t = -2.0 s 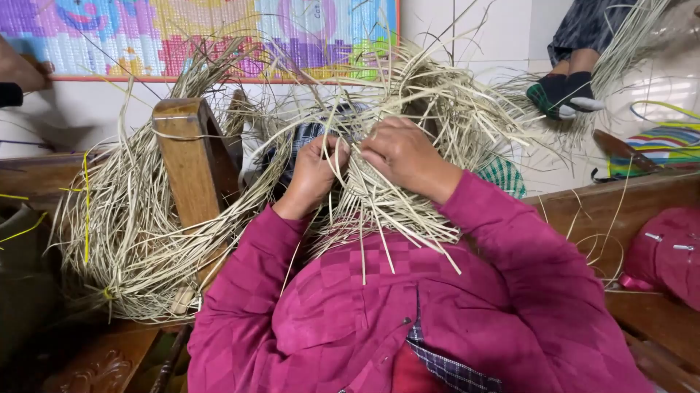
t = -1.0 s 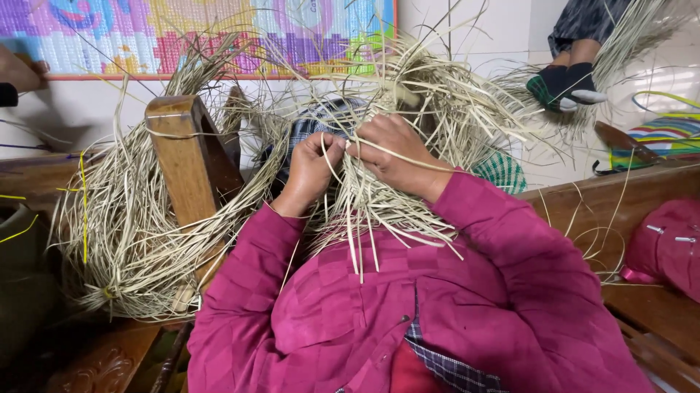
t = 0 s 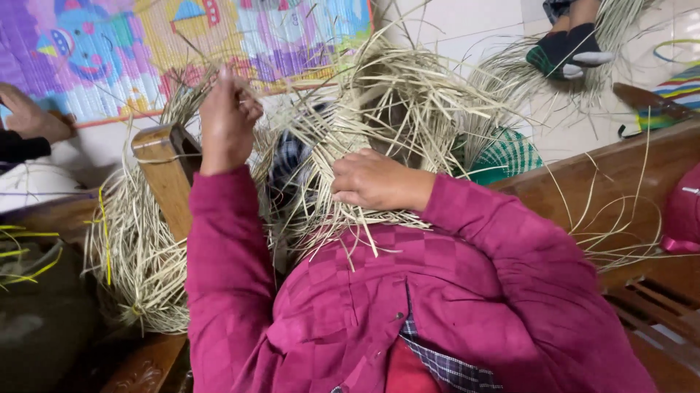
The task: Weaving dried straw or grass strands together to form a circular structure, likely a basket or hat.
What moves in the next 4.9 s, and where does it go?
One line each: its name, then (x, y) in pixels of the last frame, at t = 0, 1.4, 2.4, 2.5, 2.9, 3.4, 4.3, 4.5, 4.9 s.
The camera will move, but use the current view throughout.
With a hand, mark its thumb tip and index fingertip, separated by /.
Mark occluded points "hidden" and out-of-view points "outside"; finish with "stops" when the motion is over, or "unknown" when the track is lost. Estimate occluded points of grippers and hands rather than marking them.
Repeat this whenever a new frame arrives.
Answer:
partly woven straw basket: (381, 133) (379, 133) (389, 131) (395, 133) (401, 133) (400, 135) (397, 130) stops
left hand: (223, 69)/(239, 88) (335, 124)/(331, 130) (348, 146)/(352, 154) (356, 142)/(356, 148) (357, 138)/(360, 146) (355, 143)/(355, 139) (357, 143)/(344, 143) (354, 143)/(346, 144) (348, 160)/(350, 142)
right hand: (336, 204)/(340, 196) (395, 117)/(397, 113) (410, 120)/(407, 129) (424, 126)/(424, 129) (394, 168)/(387, 160) (363, 139)/(371, 138) (372, 145)/(366, 144) (356, 137)/(356, 137) (354, 159)/(359, 147)

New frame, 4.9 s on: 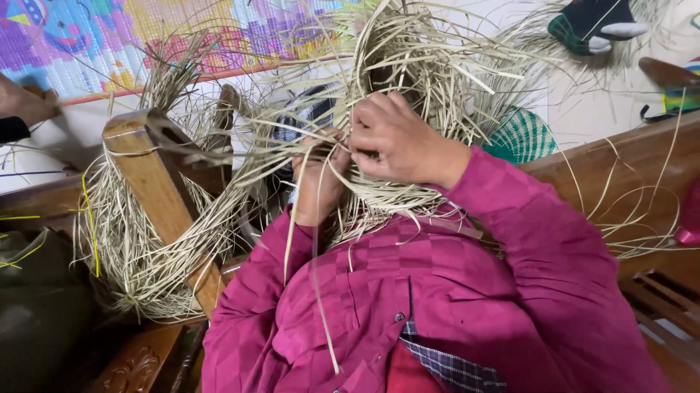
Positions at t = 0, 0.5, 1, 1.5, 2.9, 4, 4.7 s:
partly woven straw basket: (396, 120) (390, 127) (392, 130) (385, 133) (378, 131) stops
left hand: (347, 155)/(349, 135) (348, 137)/(349, 139) (327, 174)/(325, 173) (322, 172)/(326, 171) (325, 172)/(328, 167) (320, 178)/(324, 176) (322, 174)/(327, 174)
right hand: (352, 157)/(357, 144) (339, 235)/(321, 226) (311, 244)/(305, 235) (370, 206)/(373, 217) (343, 172)/(341, 156) (324, 168)/(319, 167) (323, 181)/(326, 179)

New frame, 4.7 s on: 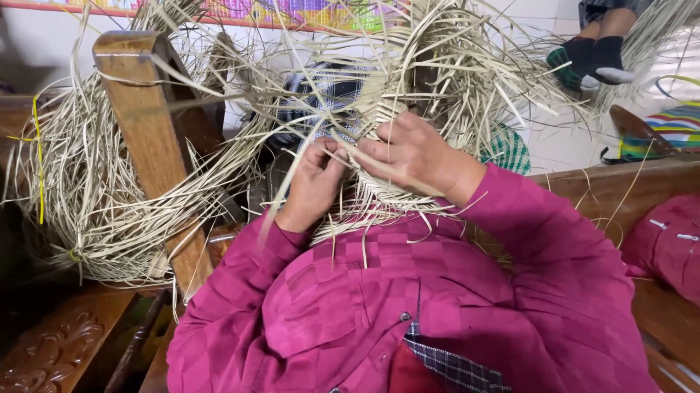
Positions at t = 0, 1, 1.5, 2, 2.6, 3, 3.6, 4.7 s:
left hand: (343, 152)/(347, 153) (351, 144)/(351, 148) (354, 148)/(353, 153) (348, 142)/(346, 145) (349, 137)/(352, 141) (353, 143)/(353, 141) (359, 134)/(354, 140) (354, 130)/(350, 137)
right hand: (357, 159)/(359, 158) (356, 148)/(360, 141) (364, 152)/(356, 142) (341, 160)/(340, 137) (355, 133)/(369, 135) (351, 137)/(357, 127) (375, 174)/(375, 171) (508, 1)/(595, 16)

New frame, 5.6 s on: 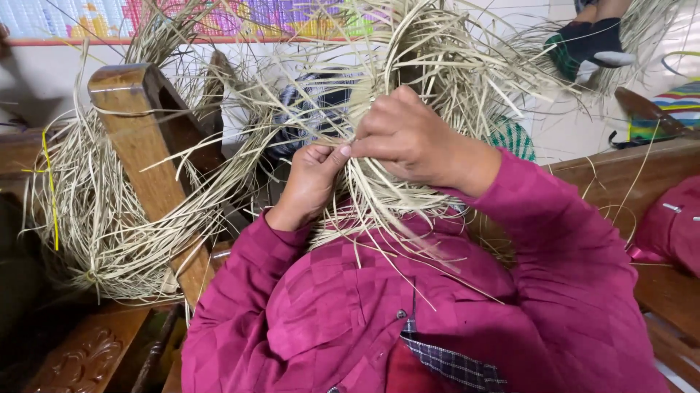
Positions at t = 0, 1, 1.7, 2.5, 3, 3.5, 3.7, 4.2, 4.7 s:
left hand: (351, 144)/(357, 145) (346, 144)/(346, 138) (346, 139)/(353, 148) (353, 132)/(350, 132) (355, 136)/(349, 140) (355, 130)/(351, 129) (351, 142)/(347, 149) (357, 131)/(357, 134) (359, 125)/(359, 128)
right hand: (359, 149)/(355, 150) (349, 168)/(352, 144) (349, 128)/(348, 132) (348, 136)/(354, 127) (358, 130)/(359, 133) (352, 144)/(355, 141) (319, 118)/(315, 112) (357, 136)/(357, 127) (373, 153)/(383, 151)

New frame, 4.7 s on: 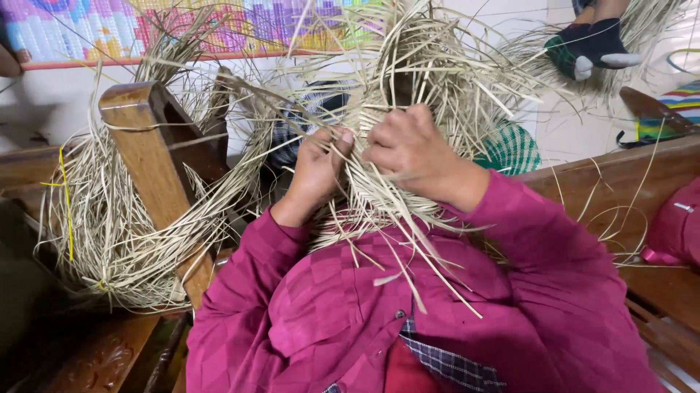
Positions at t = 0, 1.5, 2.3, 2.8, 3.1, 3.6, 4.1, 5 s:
partly woven straw basket: (400, 124) (404, 129) (412, 120) (417, 123) (422, 124) (408, 123) stops
left hand: (354, 132)/(354, 134) (353, 129)/(355, 128) (350, 133)/(352, 130) (358, 125)/(348, 133) (365, 125)/(358, 134) (353, 122)/(351, 128) (362, 121)/(352, 121) (351, 127)/(337, 126)
right hand: (366, 158)/(377, 156) (376, 142)/(378, 137) (357, 126)/(354, 128) (371, 135)/(377, 139) (333, 110)/(345, 112) (371, 140)/(383, 138) (403, 174)/(390, 182) (368, 131)/(364, 128)

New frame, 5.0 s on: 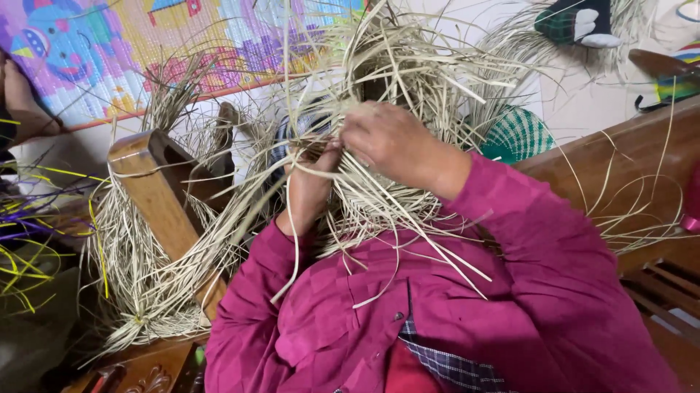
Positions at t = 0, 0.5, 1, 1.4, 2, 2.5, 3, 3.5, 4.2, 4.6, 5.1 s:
partly woven straw basket: (389, 127) (389, 133) (390, 133) (381, 135) (377, 131) (376, 132) (377, 130) (375, 128) (381, 128) stops
left hand: (338, 138)/(327, 140) (329, 135)/(329, 146) (329, 179)/(314, 185) (319, 169)/(321, 175) (318, 169)/(322, 169) (320, 164)/(326, 163) (319, 162)/(324, 163) (326, 162)/(326, 166) (324, 161)/(330, 162) (323, 159)/(327, 166) (329, 158)/(328, 164)
right hand: (346, 141)/(343, 139) (299, 256)/(295, 248) (299, 266)/(290, 262) (341, 158)/(326, 158) (325, 156)/(320, 159) (338, 171)/(328, 169) (328, 167)/(321, 168) (316, 187)/(303, 160) (334, 159)/(328, 164) (325, 161)/(321, 160) (328, 149)/(330, 150)

